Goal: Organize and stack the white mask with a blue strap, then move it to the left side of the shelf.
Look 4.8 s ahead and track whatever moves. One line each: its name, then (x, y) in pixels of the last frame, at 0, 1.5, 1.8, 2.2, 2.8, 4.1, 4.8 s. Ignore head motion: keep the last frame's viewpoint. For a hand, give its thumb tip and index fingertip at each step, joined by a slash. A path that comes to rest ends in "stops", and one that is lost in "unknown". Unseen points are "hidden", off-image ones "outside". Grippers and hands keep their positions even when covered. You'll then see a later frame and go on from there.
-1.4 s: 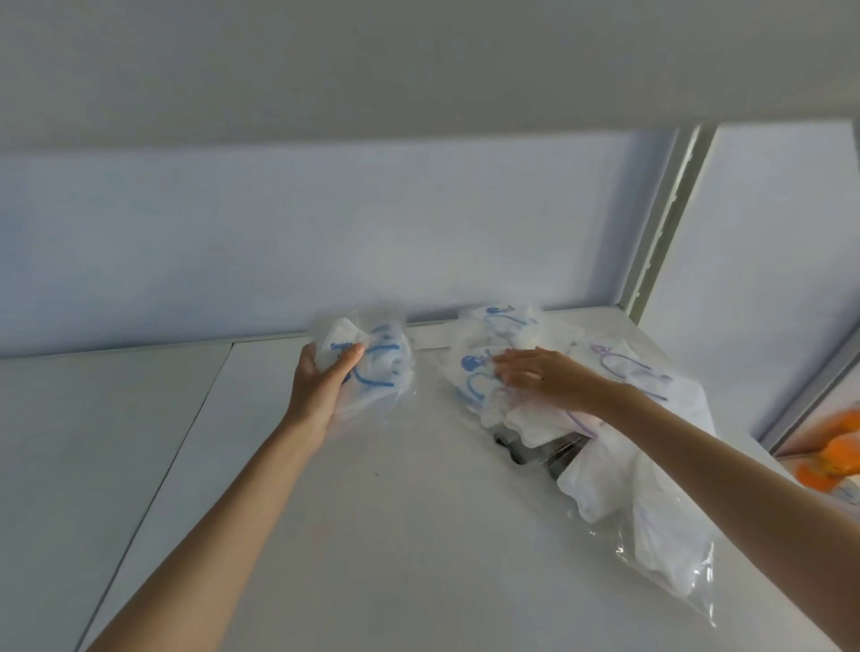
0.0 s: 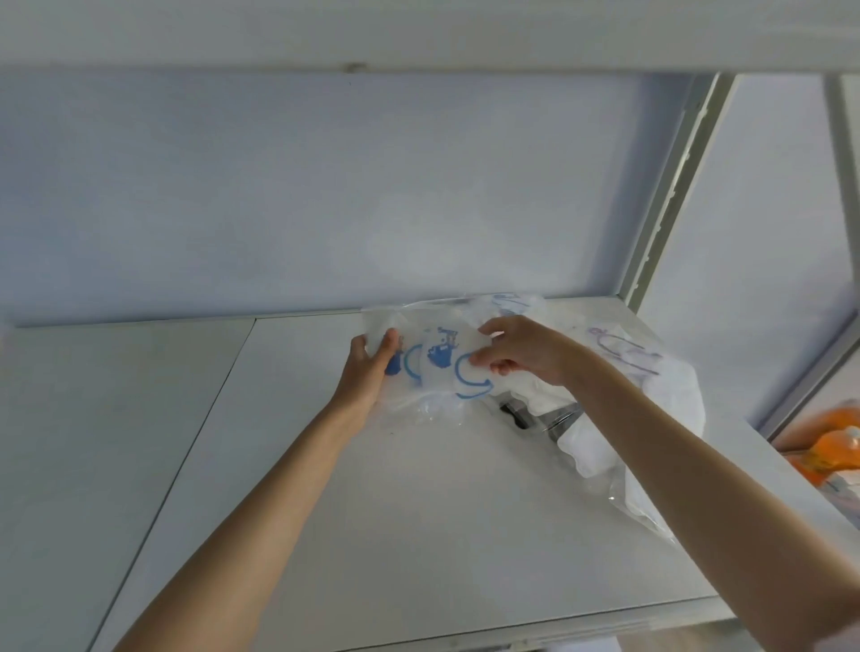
stack of white masks with blue straps: (400, 366) (390, 315) (396, 315) (377, 323) (390, 335) (388, 344) (393, 356)
white mask with blue strap: hidden (486, 335) (497, 329) (504, 329) (509, 278) hidden hidden
white mask with blue strap: hidden hidden hidden hidden hidden (508, 337) (436, 334)
left hand: (392, 326)/(383, 334) (386, 298)/(373, 295) (391, 295)/(373, 296) (369, 305)/(351, 306) (386, 311)/(364, 309) (393, 327)/(367, 325) (389, 323)/(370, 329)
right hand: (472, 366)/(471, 347) (512, 333)/(505, 342) (507, 323)/(540, 341) (512, 336)/(537, 323) (529, 257)/(527, 251) (513, 340)/(550, 342) (446, 348)/(457, 340)

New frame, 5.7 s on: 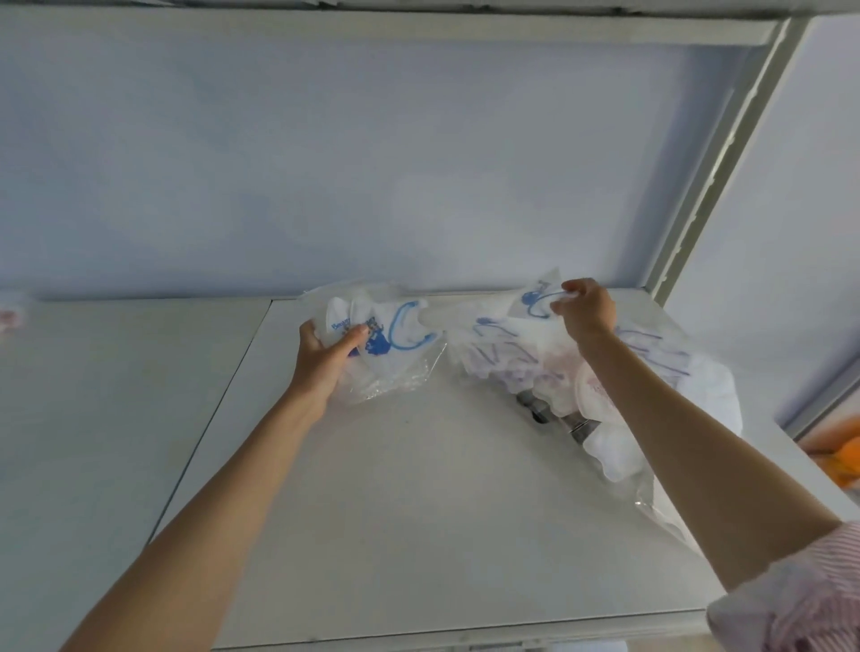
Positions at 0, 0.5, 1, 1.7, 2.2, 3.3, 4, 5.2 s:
stack of white masks with blue straps: (379, 343) (391, 346) (381, 340) (356, 335) (364, 344) (380, 371) (382, 379) (328, 343)
white mask with blue strap: (540, 301) (460, 314) (411, 334) hidden hidden hidden hidden hidden
white mask with blue strap: (492, 329) hidden hidden (496, 329) (525, 320) hidden hidden hidden
left hand: (364, 328)/(335, 322) (384, 322)/(354, 314) (371, 329)/(343, 315) (350, 319)/(326, 315) (359, 326)/(335, 323) (373, 387)/(349, 347) (355, 364)/(346, 368) (283, 329)/(279, 339)
right hand: (559, 304)/(564, 288) (499, 322)/(490, 289) (428, 321)/(444, 294) (502, 328)/(551, 321) (564, 311)/(565, 330) (379, 410)/(391, 361) (384, 425)/(415, 379) (323, 406)/(353, 355)

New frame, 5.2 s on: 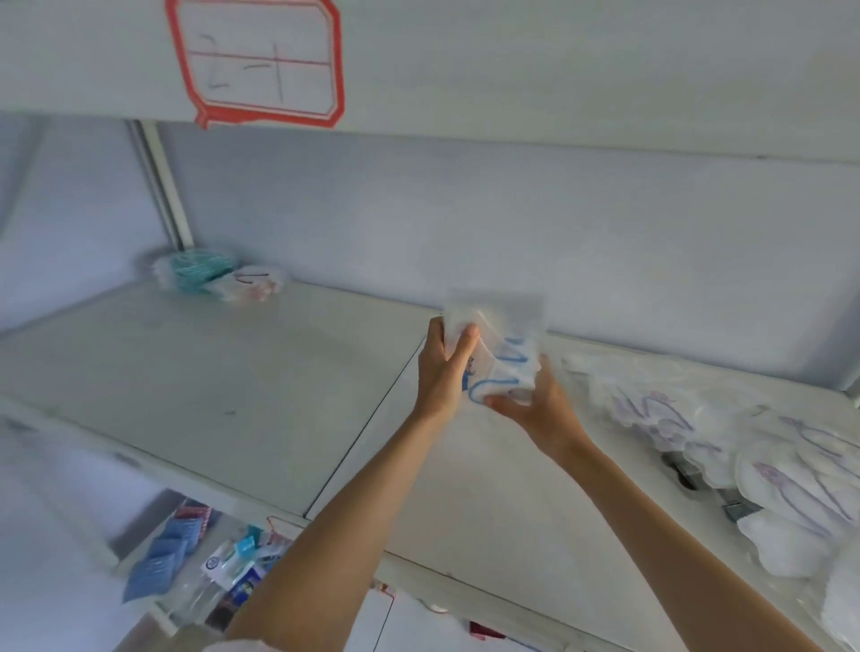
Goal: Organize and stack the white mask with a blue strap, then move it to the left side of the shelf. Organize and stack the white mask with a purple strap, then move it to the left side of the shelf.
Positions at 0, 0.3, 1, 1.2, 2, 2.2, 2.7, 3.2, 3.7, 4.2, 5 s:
stack of white masks with blue straps: (494, 352) (382, 326) (313, 305) (314, 305) (316, 298) (307, 299) (299, 295) stops
stack of white masks with purple straps: hidden hidden hidden hidden hidden hidden hidden hidden hidden (647, 411) (539, 375)
left hand: (478, 328)/(467, 337) (354, 296)/(349, 311) (282, 261)/(286, 292) (283, 258)/(288, 291) (295, 278)/(292, 288) (292, 266)/(285, 279) (327, 285)/(336, 280) (425, 343)/(431, 335) (493, 371)/(493, 373) (516, 365)/(513, 371) (529, 361)/(526, 360)
right hand: (483, 400)/(513, 367) (373, 365)/(398, 332) (292, 309)/(310, 309) (296, 304)/(310, 310) (305, 291)/(333, 303) (310, 279)/(336, 297) (362, 305)/(388, 305) (469, 373)/(497, 365) (603, 397)/(626, 401) (656, 414)/(712, 424) (645, 381)/(689, 395)

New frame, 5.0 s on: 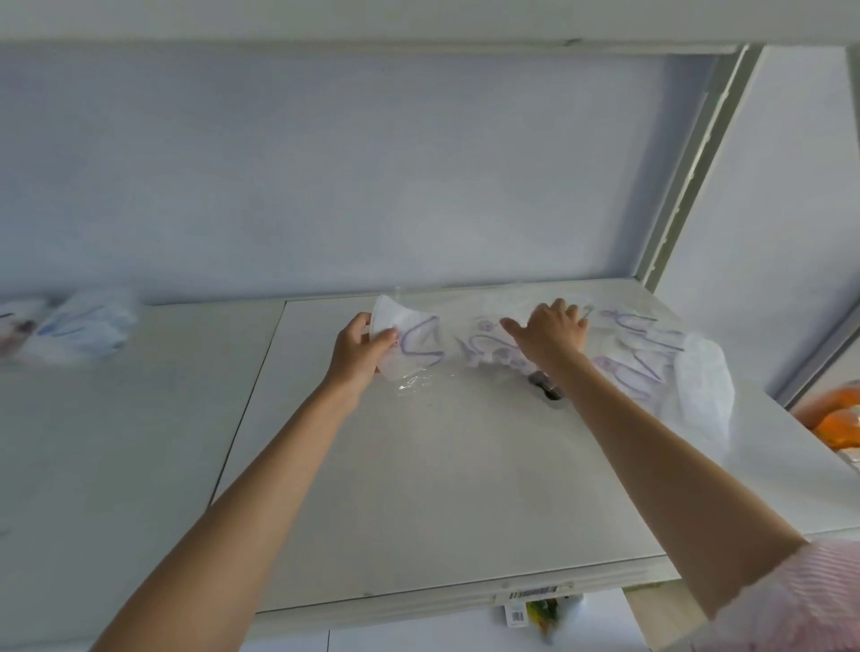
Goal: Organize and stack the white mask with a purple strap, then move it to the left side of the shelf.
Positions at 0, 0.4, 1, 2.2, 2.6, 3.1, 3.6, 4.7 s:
stack of white masks with purple straps: (407, 341) (397, 348) (406, 344) (378, 346) (398, 355) (381, 342) (376, 339) (350, 333)
white mask with purple strap: (497, 339) (497, 344) (457, 357) hidden hidden hidden hidden hidden
white mask with purple strap: hidden hidden hidden (492, 303) (419, 345) hidden hidden hidden
white mask with purple strap: hidden hidden hidden hidden hidden (481, 345) (489, 296) hidden
left hand: (394, 330)/(390, 330) (378, 333)/(377, 328) (391, 310)/(396, 320) (362, 336)/(352, 319) (385, 315)/(382, 314) (371, 328)/(353, 313) (364, 327)/(350, 316) (328, 313)/(322, 317)
right hand: (503, 316)/(539, 317) (516, 335)/(537, 318) (483, 322)/(472, 304) (523, 308)/(518, 273) (441, 337)/(436, 288) (484, 345)/(511, 338) (507, 303)/(521, 279) (482, 342)/(511, 329)

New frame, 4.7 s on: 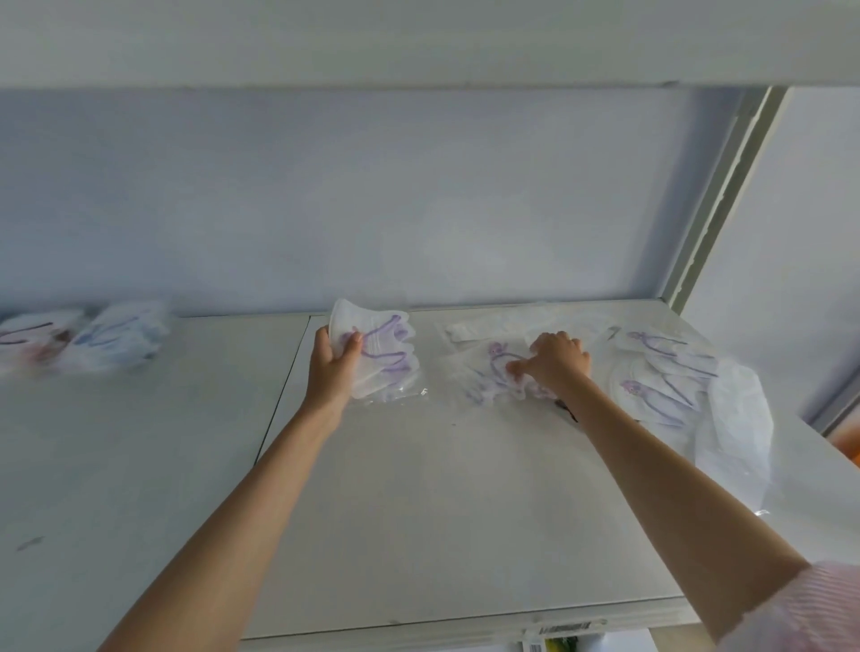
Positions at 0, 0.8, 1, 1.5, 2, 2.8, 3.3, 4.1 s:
stack of white masks with purple straps: (376, 351) (421, 368) (386, 352) (385, 358) (417, 366) (379, 357) (415, 355) (464, 365)
white mask with purple strap: (505, 363) (421, 336) hidden hidden hidden hidden hidden hidden
white mask with purple strap: hidden hidden (500, 368) (501, 318) (427, 345) hidden hidden hidden
white mask with purple strap: hidden hidden hidden (495, 377) (495, 377) (519, 373) (488, 357) hidden
left hand: (356, 331)/(350, 334) (411, 339)/(395, 326) (375, 339)/(361, 333) (372, 345)/(359, 342) (408, 348)/(390, 332) (370, 350)/(351, 340) (405, 341)/(392, 326) (445, 348)/(436, 340)
right hand: (507, 362)/(536, 350) (440, 317)/(460, 285) (491, 342)/(530, 341) (515, 330)/(522, 306) (443, 334)/(461, 293) (550, 358)/(550, 345) (497, 319)/(487, 312) (639, 376)/(665, 371)

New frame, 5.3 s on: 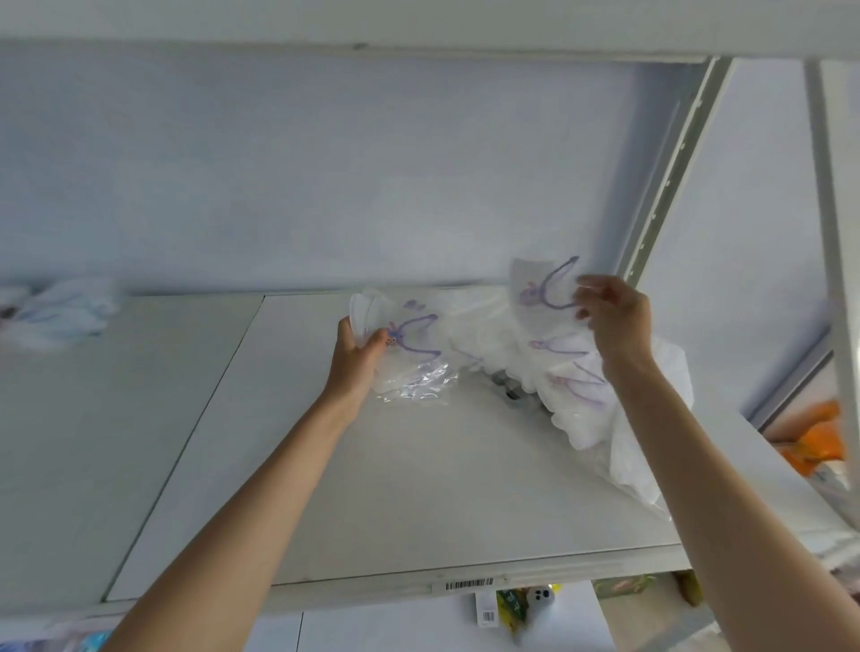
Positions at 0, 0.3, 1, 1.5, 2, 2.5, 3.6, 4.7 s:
stack of white masks with purple straps: (403, 343) (416, 346) (392, 341) (383, 344) (362, 340) (373, 337) (376, 350) (363, 344)
white mask with purple strap: (548, 289) (436, 331) hidden hidden hidden hidden hidden hidden
white mask with purple strap: (559, 348) (559, 348) (567, 335) (399, 332) hidden hidden hidden hidden
white mask with purple strap: hidden (574, 380) (574, 380) (574, 380) (571, 368) (565, 363) hidden hidden
white mask with purple strap: hidden hidden hidden (579, 396) (579, 396) (579, 396) (548, 373) (388, 348)
left hand: (384, 329)/(373, 323) (392, 314)/(395, 318) (372, 325)/(361, 320) (355, 314)/(359, 317) (360, 329)/(340, 322) (371, 326)/(352, 316) (369, 337)/(352, 331) (365, 330)/(358, 325)
right hand: (588, 297)/(578, 283) (471, 341)/(465, 331) (586, 333)/(597, 323) (423, 336)/(436, 333) (567, 350)/(613, 352) (560, 360)/(626, 354) (513, 335)/(547, 324) (391, 333)/(408, 322)

